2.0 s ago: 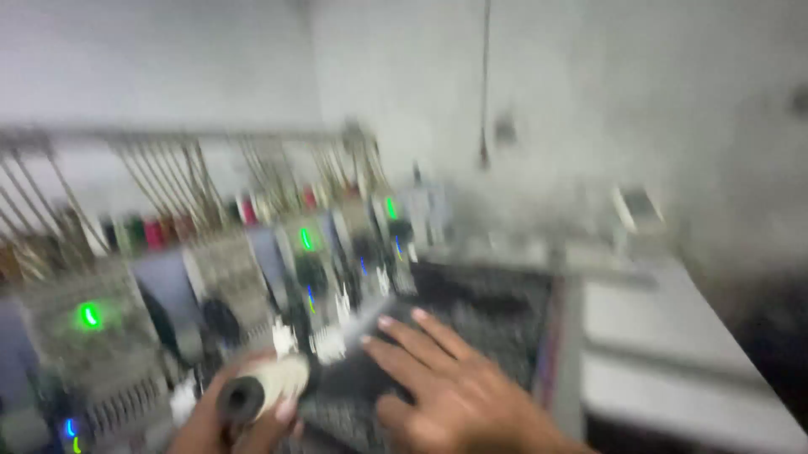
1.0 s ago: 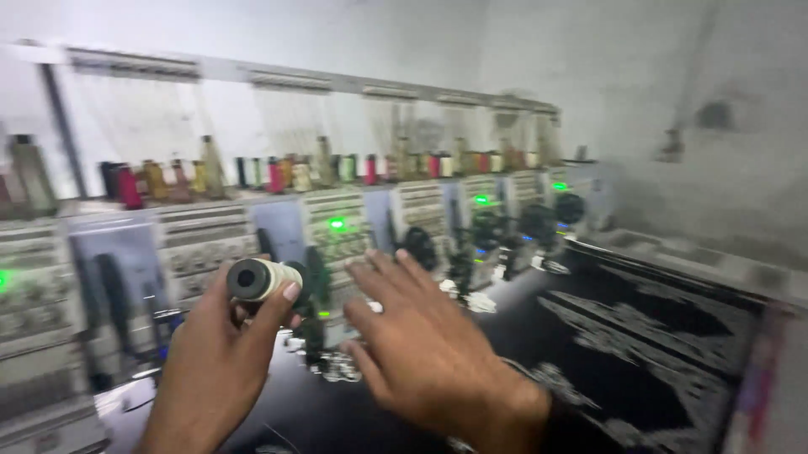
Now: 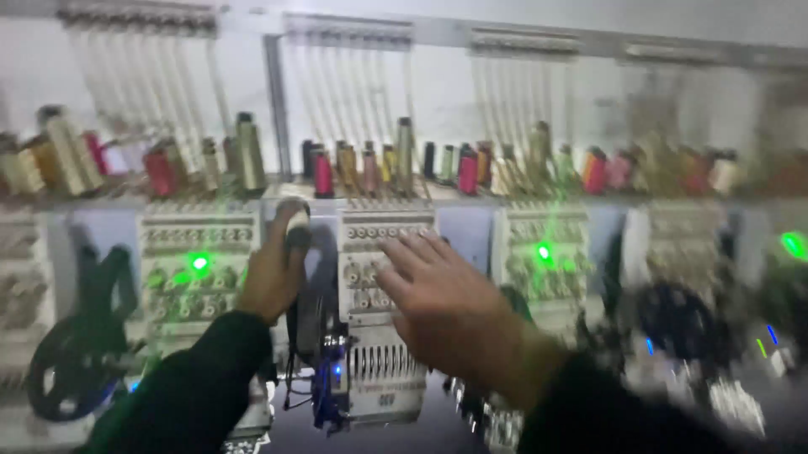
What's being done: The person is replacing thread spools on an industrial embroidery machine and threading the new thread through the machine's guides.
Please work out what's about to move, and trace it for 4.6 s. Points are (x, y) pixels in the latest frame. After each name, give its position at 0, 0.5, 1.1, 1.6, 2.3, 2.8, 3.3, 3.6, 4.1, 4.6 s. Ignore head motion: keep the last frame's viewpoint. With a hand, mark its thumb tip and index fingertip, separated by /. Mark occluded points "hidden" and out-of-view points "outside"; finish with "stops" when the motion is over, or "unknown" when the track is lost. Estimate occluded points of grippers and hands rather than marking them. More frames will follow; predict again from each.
cream thread spool: (297, 227) (315, 216) (321, 177) (323, 182) hidden hidden (389, 160) stops
pink thread spool: (370, 170) (370, 170) (370, 170) (360, 162) (339, 145) (412, 173) (369, 182) (282, 192) (358, 58) (299, 92)
left hand: (297, 257)/(291, 219) (308, 198)/(307, 179) (313, 187)/(309, 173) (303, 195)/(299, 178) (338, 192)/(338, 176) (397, 175)/(397, 167) (351, 175)/(346, 180) (278, 145)/(295, 152) (225, 95)/(227, 110) (286, 114)/(293, 111)
right hand: (396, 305)/(373, 271) (360, 257)/(336, 231) (321, 202)/(325, 184) (326, 177)/(322, 169) (325, 155)/(341, 131) (410, 183)/(422, 156) (355, 191)/(372, 167) (275, 203)/(294, 189) (332, 42)/(374, 26) (275, 78)/(307, 83)

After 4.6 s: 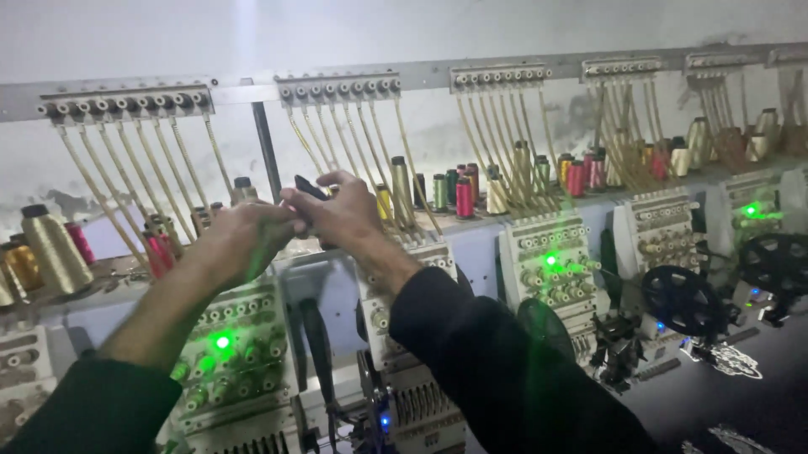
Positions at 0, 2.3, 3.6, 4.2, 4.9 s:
right hand: (281, 192)/(313, 182) (364, 415)/(402, 429) unknown

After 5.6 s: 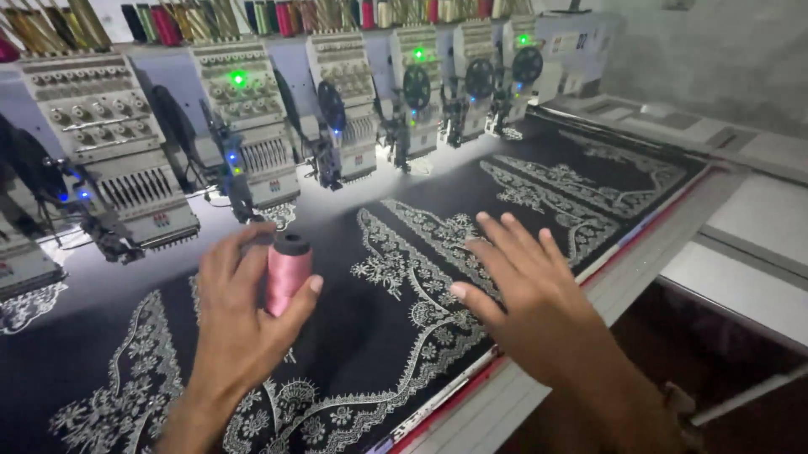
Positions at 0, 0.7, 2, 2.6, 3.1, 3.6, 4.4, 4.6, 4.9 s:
pink thread spool: (288, 274) (404, 237) outside hidden hidden hidden hidden hidden hidden
left hand: (314, 282)/(291, 250) (427, 239)/(397, 225) outside (530, 453)/(493, 440) (471, 316)/(445, 300) (380, 233)/(367, 228) (316, 197)/(305, 195) (305, 191)/(296, 187) (299, 183)/(294, 181)
right hand: (460, 295)/(468, 243) (517, 218)/(499, 177) outside (534, 393)/(490, 372) (507, 287)/(472, 255) (400, 232)/(385, 216) (329, 205)/(325, 201) (322, 185)/(315, 179) (318, 164)/(311, 163)

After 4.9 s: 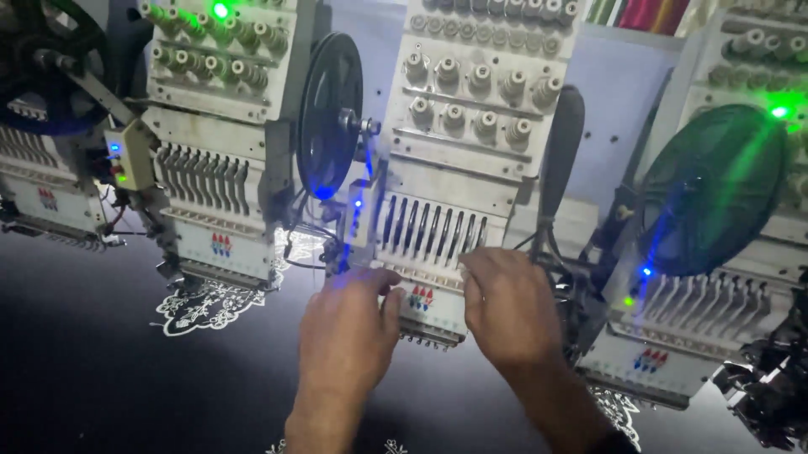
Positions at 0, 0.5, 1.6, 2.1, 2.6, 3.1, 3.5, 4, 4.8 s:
left hand: (396, 294)/(395, 283) (427, 282)/(408, 301) (309, 242)/(313, 269) (321, 258)/(319, 274) (402, 310)/(410, 322) (407, 304)/(432, 338) (342, 285)/(347, 306) (323, 275)/(335, 291) (423, 311)/(426, 325)
right hand: (471, 276)/(460, 267) (470, 281)/(455, 265) (401, 304)/(394, 278) (379, 348)/(359, 353) (362, 386)/(343, 404) (360, 384)/(350, 386) (415, 289)/(407, 277) (421, 292)/(415, 282) (426, 284)/(425, 285)

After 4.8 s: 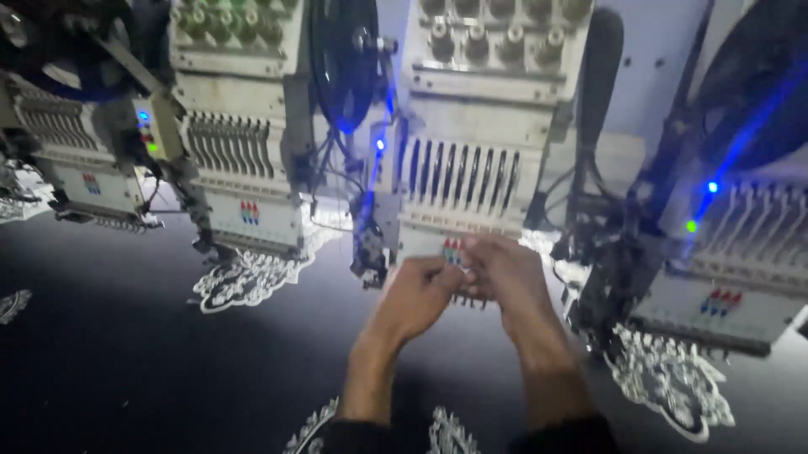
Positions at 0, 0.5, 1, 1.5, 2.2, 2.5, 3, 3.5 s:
left hand: (463, 270)/(468, 286) (438, 270)/(435, 281) (415, 270)/(409, 276) (400, 270)/(405, 262) (418, 239)/(419, 228) (466, 183)/(473, 171) (457, 187)/(459, 176) (458, 181)/(459, 169)
right hand: (465, 244)/(463, 247) (440, 279)/(429, 279) (427, 276)/(422, 273) (434, 263)/(431, 254) (493, 203)/(500, 201) (488, 206)/(497, 202) (471, 205)/(477, 199) (475, 202)/(474, 201)

